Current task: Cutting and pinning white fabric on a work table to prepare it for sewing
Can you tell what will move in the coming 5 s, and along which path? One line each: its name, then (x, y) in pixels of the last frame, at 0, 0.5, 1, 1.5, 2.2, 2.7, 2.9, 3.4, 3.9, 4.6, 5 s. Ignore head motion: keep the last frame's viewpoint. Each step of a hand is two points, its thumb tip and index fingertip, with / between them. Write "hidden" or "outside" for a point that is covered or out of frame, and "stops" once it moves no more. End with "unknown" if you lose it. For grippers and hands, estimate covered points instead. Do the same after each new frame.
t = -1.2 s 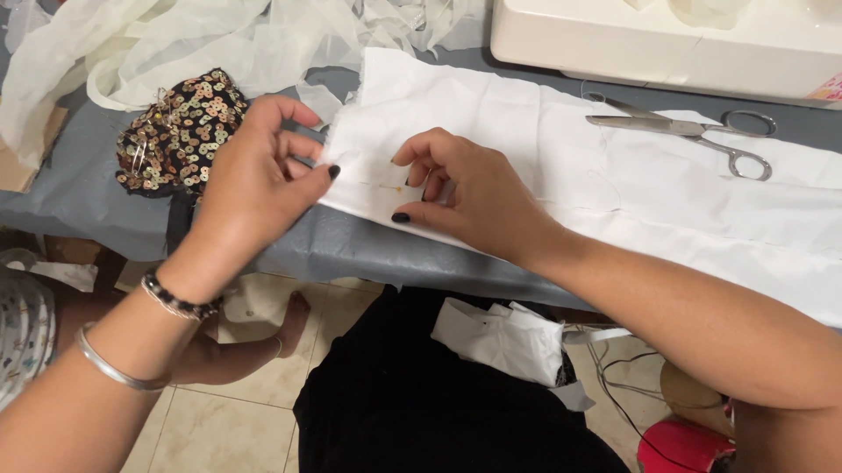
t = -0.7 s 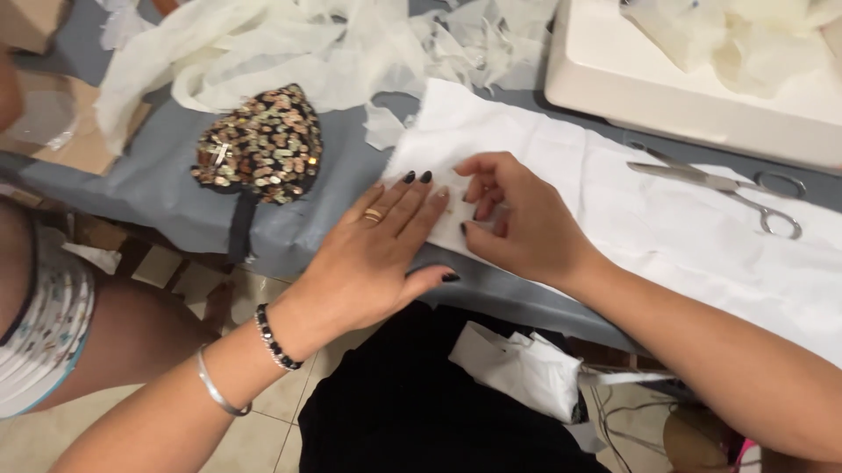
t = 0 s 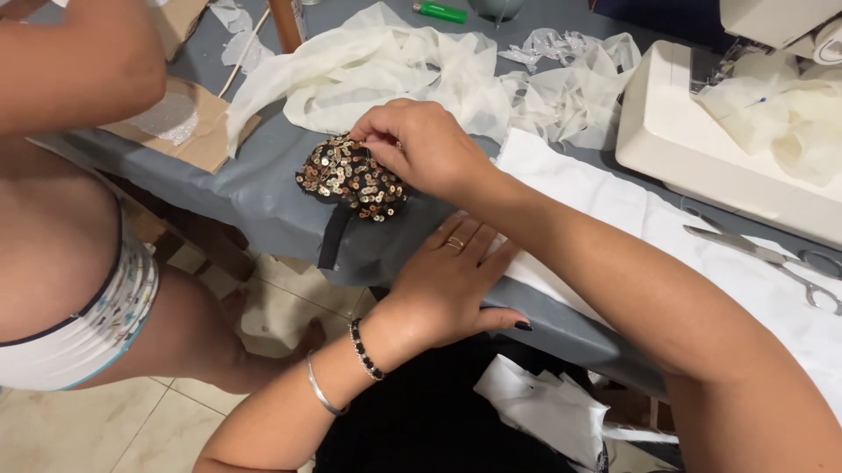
yellow-headed sewing pin: hidden (443, 100) (621, 250) (826, 423) (838, 370) (723, 329) (709, 300) (718, 295) (717, 325) hidden hidden
white fabric with folded hem: (658, 256) (658, 256) (658, 256) (658, 256) (658, 256) (658, 256) (658, 256) (646, 259) (667, 267) stops
left hand: (521, 319)/(520, 239) (528, 314)/(528, 231) (592, 362)/(590, 254) (698, 455)/(710, 335) (656, 453)/(707, 345) (661, 452)/(690, 338) (667, 378)/(688, 326) (691, 324)/(693, 312) (679, 296)/(676, 305) (681, 294)/(657, 332) (682, 302)/(658, 333)
right hand: (366, 144)/(357, 140) (434, 105)/(428, 109) (728, 401)/(726, 396) (812, 427)/(808, 417) outside (741, 353)/(736, 334) (725, 320)/(712, 311) (728, 305)/(708, 304) (713, 342)/(704, 329) (713, 334)/(696, 322) (708, 334)/(699, 323)

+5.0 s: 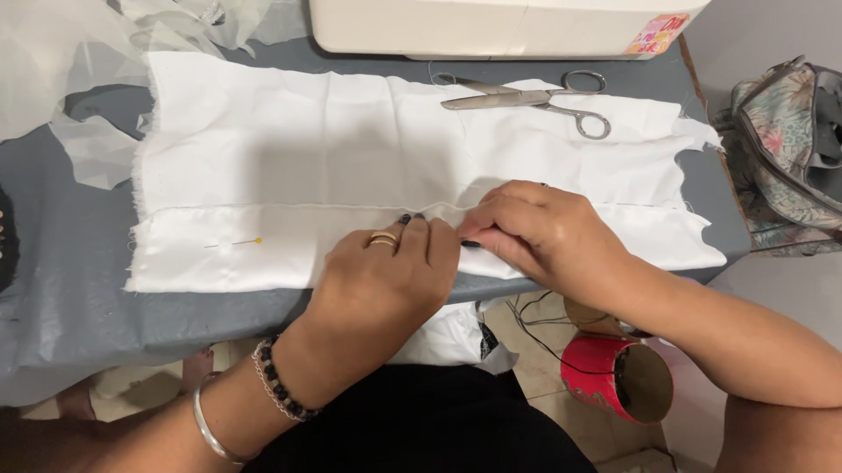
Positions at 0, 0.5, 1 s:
left hand: (433, 219)/(423, 267) (431, 243)/(434, 237) (395, 256)/(406, 245)
right hand: (475, 237)/(465, 227) (478, 231)/(477, 228) (501, 260)/(499, 213)

